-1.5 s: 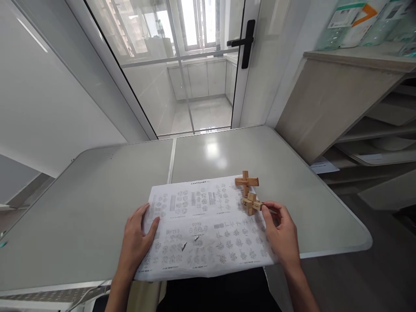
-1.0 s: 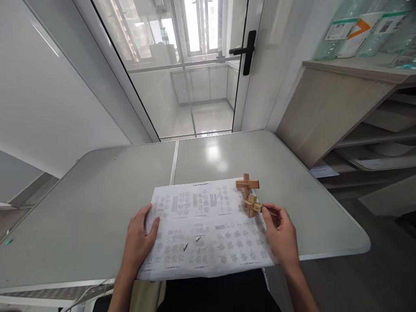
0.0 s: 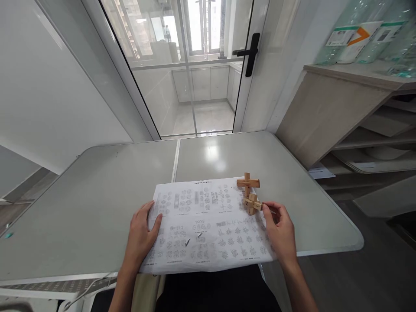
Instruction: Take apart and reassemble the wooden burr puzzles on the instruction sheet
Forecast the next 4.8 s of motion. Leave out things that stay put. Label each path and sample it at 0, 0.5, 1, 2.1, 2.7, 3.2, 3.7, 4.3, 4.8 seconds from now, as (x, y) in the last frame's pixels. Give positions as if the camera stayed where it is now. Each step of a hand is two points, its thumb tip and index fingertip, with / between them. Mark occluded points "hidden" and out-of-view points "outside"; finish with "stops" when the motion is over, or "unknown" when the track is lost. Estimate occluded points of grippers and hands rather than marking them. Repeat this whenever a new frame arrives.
flat brown notched wooden piece: (252, 183) (252, 183) (252, 183) (244, 183) (212, 233) (215, 237) (221, 232) stops
flat brown slotted wooden piece: (247, 179) (247, 179) (247, 179) (246, 179) (208, 224) (213, 230) (219, 226) stops
flat brown notched wooden piece: (242, 183) (242, 183) (242, 183) (240, 183) (218, 226) (221, 231) (224, 227) stops
left hand: (161, 215)/(155, 202) (160, 214)/(156, 202) (161, 215)/(156, 202) (160, 216)/(156, 203) (222, 266)/(211, 203) (223, 258)/(217, 213) (228, 251)/(223, 212) (229, 253)/(223, 213) (229, 255)/(224, 213)
right hand: (264, 205)/(265, 205) (264, 205)/(264, 205) (264, 205)/(264, 205) (253, 180)/(252, 185) (225, 227)/(220, 226) (229, 233)/(223, 233) (233, 229)/(226, 229) (231, 230)/(225, 230) (231, 231)/(224, 229)

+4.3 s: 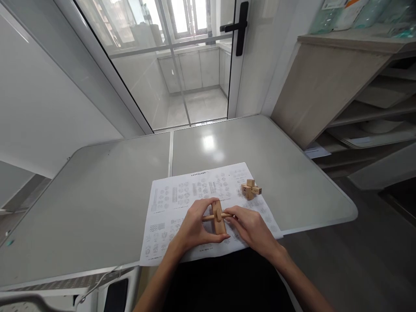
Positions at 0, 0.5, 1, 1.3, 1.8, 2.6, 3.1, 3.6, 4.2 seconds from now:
flat brown notched wooden piece: (219, 220) (218, 221) (192, 203) (169, 201) stops
flat brown slotted wooden piece: (218, 214) (217, 214) (219, 217) (225, 210) (220, 220) (210, 233) (154, 214) (157, 210) (162, 206)
flat brown notched wooden piece: (222, 216) (223, 216) (215, 219) (219, 210) (214, 218) (219, 231) (220, 211) (185, 197) (174, 192)
left hand: (229, 237)/(220, 200) (228, 240)/(221, 201) (203, 215)/(189, 185) (178, 206)/(166, 189) (208, 245)/(194, 188) (212, 256)/(215, 211) (162, 225)/(149, 201) (166, 217)/(155, 198) (173, 211)/(164, 192)
right hand: (229, 216)/(223, 217) (229, 217)/(222, 216) (232, 218)/(226, 217) (236, 213)/(233, 211) (229, 218)/(229, 218) (229, 228)/(231, 230) (232, 211)/(230, 210) (193, 199)/(189, 199) (177, 212)/(175, 205)

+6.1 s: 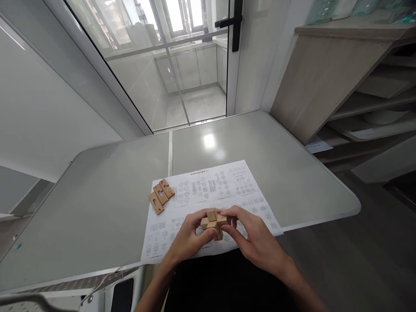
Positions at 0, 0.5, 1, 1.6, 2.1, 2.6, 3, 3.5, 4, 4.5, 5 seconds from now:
pale notched wooden block: (213, 223) (214, 226) (212, 224) (225, 202) (225, 205) (225, 208) (217, 208) (217, 214) (201, 206) (153, 202) (157, 197)
pale notched wooden block: hidden hidden (213, 237) (210, 218) (213, 215) (237, 199) (225, 206) (220, 210) (205, 203) (157, 198) (160, 193)
pale notched wooden block: hidden hidden (210, 220) (205, 208) (215, 209) (206, 211) (210, 216) (209, 218) (195, 210) (148, 206) (153, 202)
left hand: (219, 228)/(223, 223) (209, 223)/(225, 231) (204, 216)/(223, 213) (201, 210)/(208, 203) (208, 215)/(212, 201) (210, 216)/(198, 198) (221, 223)/(209, 202) (226, 227)/(212, 195) (208, 210)/(200, 194) (164, 204)/(151, 195) (160, 202)/(146, 192)
right hand: (224, 225)/(219, 219) (224, 228)/(214, 224) (221, 230)/(210, 212) (233, 207)/(228, 205) (221, 223)/(218, 220) (242, 205)/(242, 203) (231, 213)/(229, 210) (228, 215)/(225, 212) stops

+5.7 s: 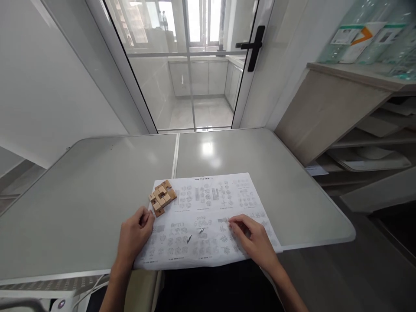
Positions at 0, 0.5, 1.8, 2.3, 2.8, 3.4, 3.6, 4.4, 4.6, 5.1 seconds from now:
pale notched wooden block: (160, 198) (160, 198) (160, 198) (160, 198) (158, 197) (160, 196) (160, 197) (161, 196) (160, 196) (200, 197)
pale notched wooden block: (164, 194) (164, 194) (164, 194) (164, 194) (162, 194) (164, 194) (164, 195) (166, 195) (165, 195) (207, 196)
pale notched wooden block: (155, 201) (155, 201) (155, 201) (155, 201) (153, 203) (157, 201) (157, 202) (157, 200) (156, 200) (197, 199)
right hand: (233, 223)/(229, 226) (232, 222)/(228, 225) (230, 218)/(226, 222) (230, 219)/(226, 222) (231, 221)/(227, 224) (231, 222)/(227, 225) (231, 222)/(227, 224) (231, 221)/(227, 224) (231, 221)/(227, 223) (207, 196)/(205, 193)

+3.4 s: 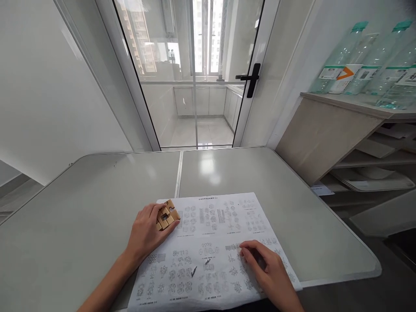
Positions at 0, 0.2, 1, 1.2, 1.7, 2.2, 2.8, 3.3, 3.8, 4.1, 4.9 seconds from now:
pale notched wooden block: (165, 217) (165, 218) (167, 218) (166, 218) (210, 222) (220, 213) (222, 213) (223, 230) stops
pale notched wooden block: (168, 214) (169, 215) (171, 216) (170, 215) (216, 218) (222, 203) (227, 209) (229, 191) (221, 196) (223, 193) (215, 203)
pale notched wooden block: (161, 222) (160, 223) (161, 222) (160, 221) (205, 221) (209, 214) (209, 215) (209, 203) (210, 204) (210, 203) (207, 212)
left hand: (176, 220)/(166, 208) (175, 221)/(165, 208) (175, 220)/(169, 206) (176, 221)/(169, 205) (220, 225)/(217, 204) (226, 227)/(221, 198) (215, 233)/(213, 209) (219, 217)/(213, 197) (220, 215)/(213, 195) (221, 216)/(213, 194) (223, 224)/(217, 201)
right hand: (244, 249)/(239, 253) (244, 250)/(239, 252) (244, 249)/(239, 252) (243, 249)/(238, 251) (217, 218)/(213, 214) (217, 204)/(218, 207) (219, 213)/(220, 209) (230, 191)/(223, 192) (228, 193)/(219, 204) (228, 192)/(220, 202) (221, 207)/(216, 219)

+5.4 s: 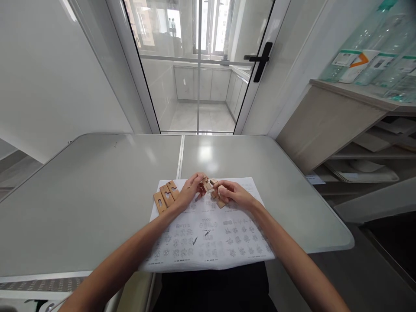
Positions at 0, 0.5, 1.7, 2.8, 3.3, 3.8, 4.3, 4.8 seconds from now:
pale notched wooden block: (221, 203) (221, 203) (221, 203) (221, 203) (221, 203) (219, 196) (218, 195) (227, 189)
pale notched wooden block: (214, 185) (217, 176) (216, 186) (213, 191) (212, 192) (204, 182) stops
pale notched wooden block: (205, 184) (202, 177) (209, 186) (207, 187) (207, 188) (200, 175) stops
left hand: (205, 175)/(208, 184) (209, 179)/(211, 173) (215, 189)/(218, 180) (219, 202)/(216, 182) (219, 203)/(216, 182) (213, 185)/(204, 172) stops
right hand: (218, 188)/(214, 191) (223, 182)/(218, 179) (218, 181)/(222, 191) (216, 184)/(223, 195) (215, 184)/(222, 195) (213, 195)/(218, 192) (214, 197)/(212, 195) (217, 183)/(214, 182)

